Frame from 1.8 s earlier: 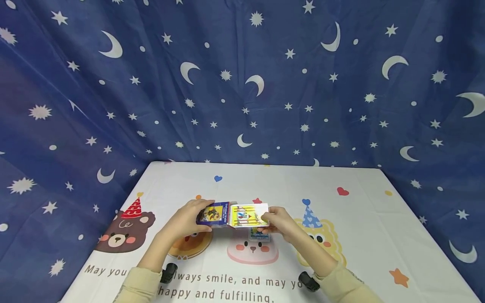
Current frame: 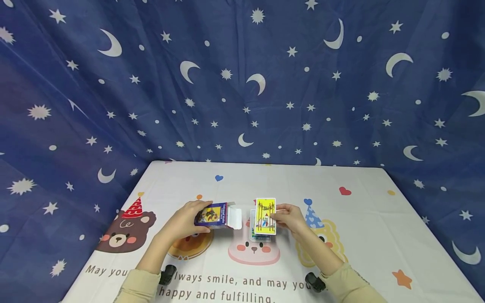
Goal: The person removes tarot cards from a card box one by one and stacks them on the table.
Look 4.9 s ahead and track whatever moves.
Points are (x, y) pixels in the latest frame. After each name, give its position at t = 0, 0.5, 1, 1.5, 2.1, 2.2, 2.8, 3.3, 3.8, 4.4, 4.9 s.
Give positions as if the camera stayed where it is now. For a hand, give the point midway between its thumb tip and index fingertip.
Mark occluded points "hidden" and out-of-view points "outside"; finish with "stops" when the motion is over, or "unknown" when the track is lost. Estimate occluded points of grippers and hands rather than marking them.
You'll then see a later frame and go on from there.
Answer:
yellow tarot card: (265, 216) (266, 219) (265, 220) (263, 222) (263, 224) stops
right hand: (271, 213) (273, 215) (272, 216) (270, 217) (270, 219) stops

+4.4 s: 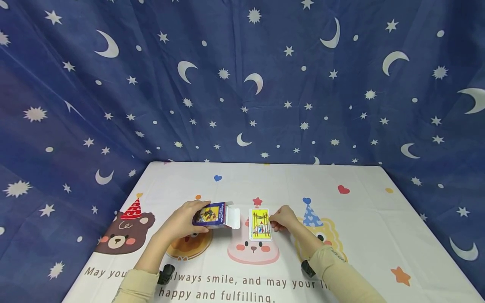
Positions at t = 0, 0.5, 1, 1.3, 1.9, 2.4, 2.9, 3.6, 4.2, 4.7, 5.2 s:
blue tarot card box: (210, 214) (210, 214) (209, 214) (210, 214) (212, 213) (211, 213) (211, 213) (217, 214) (218, 213) (223, 218) (223, 217)
right hand: (269, 221) (269, 222) (269, 221) (269, 221) (269, 219) (270, 210) (269, 207) (259, 208) (247, 212) (242, 216) (242, 219)

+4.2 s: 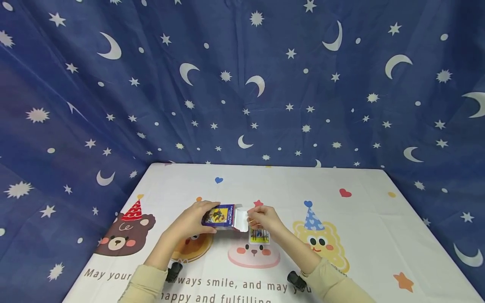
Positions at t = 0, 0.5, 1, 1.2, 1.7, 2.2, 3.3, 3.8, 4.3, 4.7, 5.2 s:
blue tarot card box: (219, 215) (223, 220) (224, 219) (224, 219) (221, 218) hidden (212, 215) (209, 216) stops
tarot card with knight on red horse: hidden hidden hidden hidden (240, 221) (242, 220) (261, 220) (265, 217) (270, 216) (269, 211) (267, 209)
right hand: (248, 214) (243, 219) (242, 222) (242, 222) (246, 221) (243, 226) (268, 226) (273, 222) (277, 212) (276, 207) (275, 206)

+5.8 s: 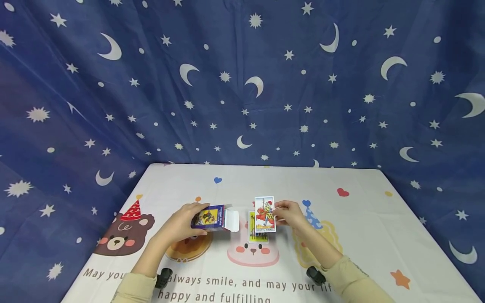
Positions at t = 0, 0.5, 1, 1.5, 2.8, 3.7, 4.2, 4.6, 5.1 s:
tarot card with knight on red horse: (264, 214) (260, 216) (262, 222) (261, 226) (261, 226) stops
right hand: (272, 209) (269, 212) (270, 217) (269, 221) (268, 221) (269, 221) (269, 221) (269, 219) (269, 217)

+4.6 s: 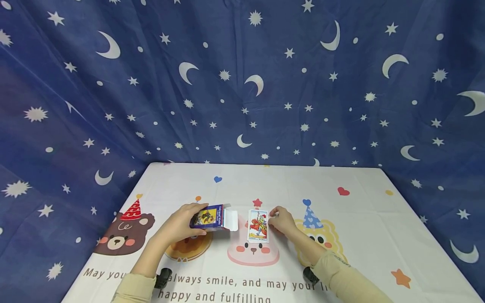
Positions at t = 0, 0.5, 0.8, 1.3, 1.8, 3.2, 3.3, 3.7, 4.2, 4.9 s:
blue tarot card box: (207, 216) (207, 216) (207, 217) (207, 216) (206, 216) (211, 215) (211, 215) (216, 217) (221, 217) (221, 215)
left hand: (206, 218) (206, 219) (206, 219) (206, 218) (205, 218) (209, 218) (210, 217) (215, 219) (220, 218) (220, 217)
right hand: (269, 219) (269, 217) (269, 216) (267, 215) (248, 234) (249, 216) (250, 217) (250, 217) (253, 216) (241, 215)

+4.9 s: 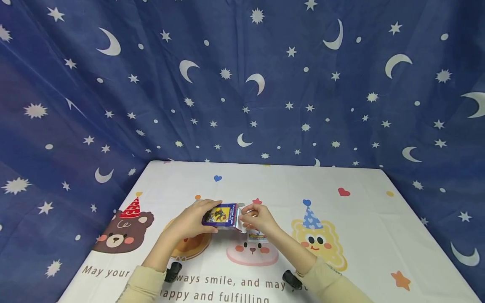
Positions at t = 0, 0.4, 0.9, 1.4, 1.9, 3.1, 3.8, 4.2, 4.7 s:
tarot card with red-robed figure and wands: hidden hidden hidden (240, 220) (240, 217) (260, 222) (265, 220) (270, 217) (270, 219)
right hand: (240, 215) (238, 217) (239, 218) (239, 219) (246, 215) (266, 213) (268, 213) (274, 211) (276, 214)

